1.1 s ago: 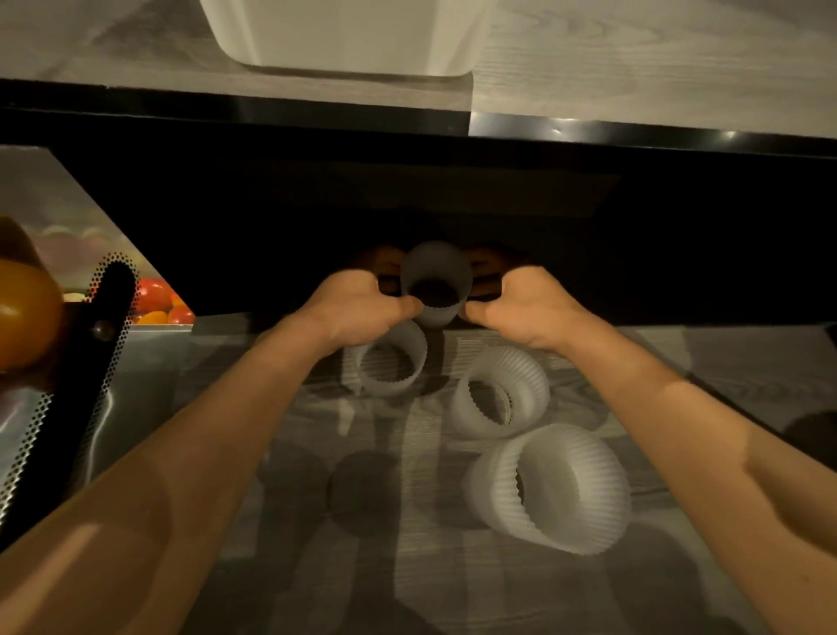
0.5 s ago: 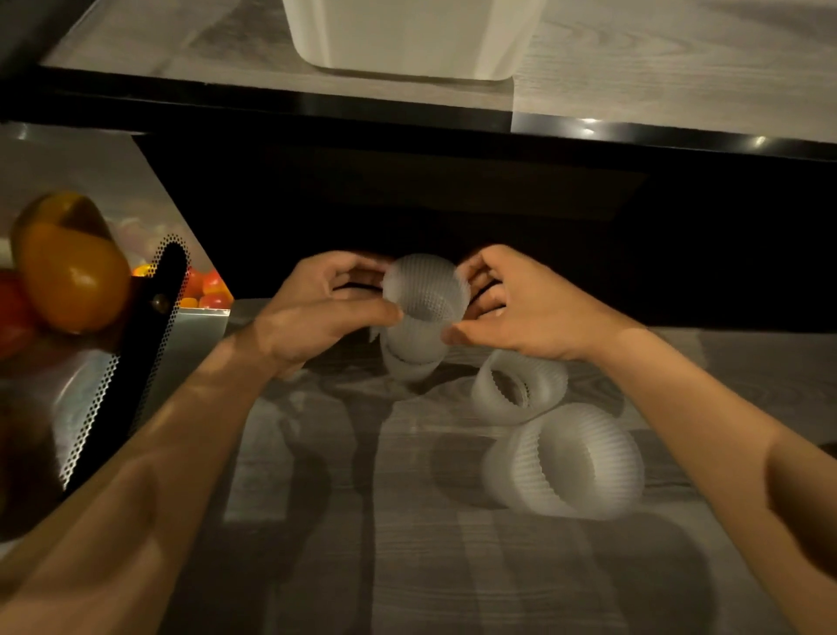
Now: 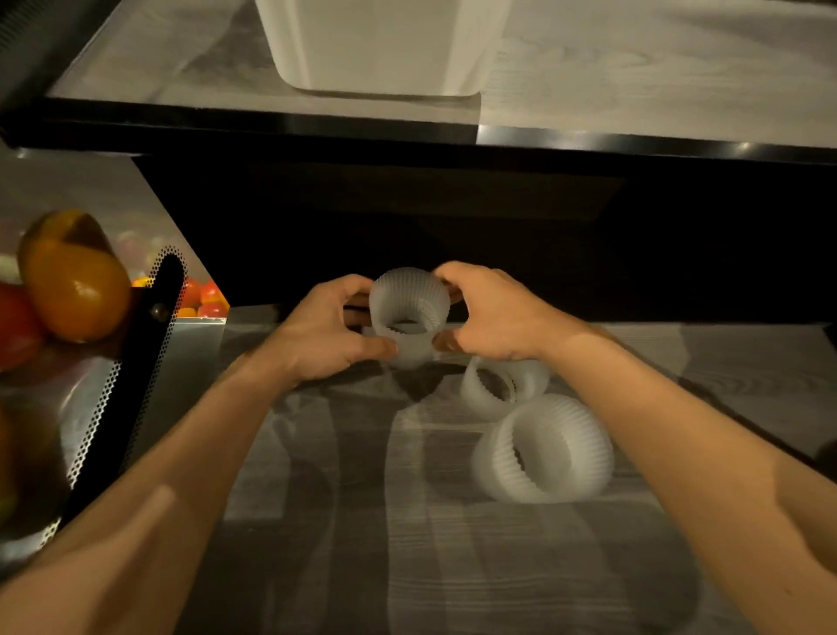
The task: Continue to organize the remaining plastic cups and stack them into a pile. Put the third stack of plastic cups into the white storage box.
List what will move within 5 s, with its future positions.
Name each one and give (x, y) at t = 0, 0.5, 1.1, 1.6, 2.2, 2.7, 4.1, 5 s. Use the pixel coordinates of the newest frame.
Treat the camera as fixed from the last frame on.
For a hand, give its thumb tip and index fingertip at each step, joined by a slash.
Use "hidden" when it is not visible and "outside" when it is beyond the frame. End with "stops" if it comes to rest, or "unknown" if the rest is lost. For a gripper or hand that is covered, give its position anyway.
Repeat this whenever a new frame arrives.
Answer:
ribbed translucent plastic cup: (409, 309) (546, 305) (532, 340) (573, 263) (706, 328) (649, 400) hidden outside
ribbed translucent plastic cup: (409, 355) (523, 363) hidden hidden hidden hidden hidden hidden
ribbed translucent plastic cup: (502, 382) (502, 382) (502, 382) (543, 360) hidden hidden hidden hidden
ribbed translucent plastic cup: (543, 450) (543, 450) (543, 450) (543, 450) (543, 450) (543, 450) hidden outside
left hand: (401, 351)/(396, 292) (525, 351)/(526, 284) (505, 386)/(513, 315) (551, 342)/(541, 256) (653, 449)/(656, 318) (594, 495)/(612, 370) unknown
right hand: (427, 345)/(416, 290) (566, 356)/(562, 279) (560, 381)/(551, 317) (593, 336)/(580, 280) (733, 433)/(717, 338) (679, 481)/(668, 386) unknown

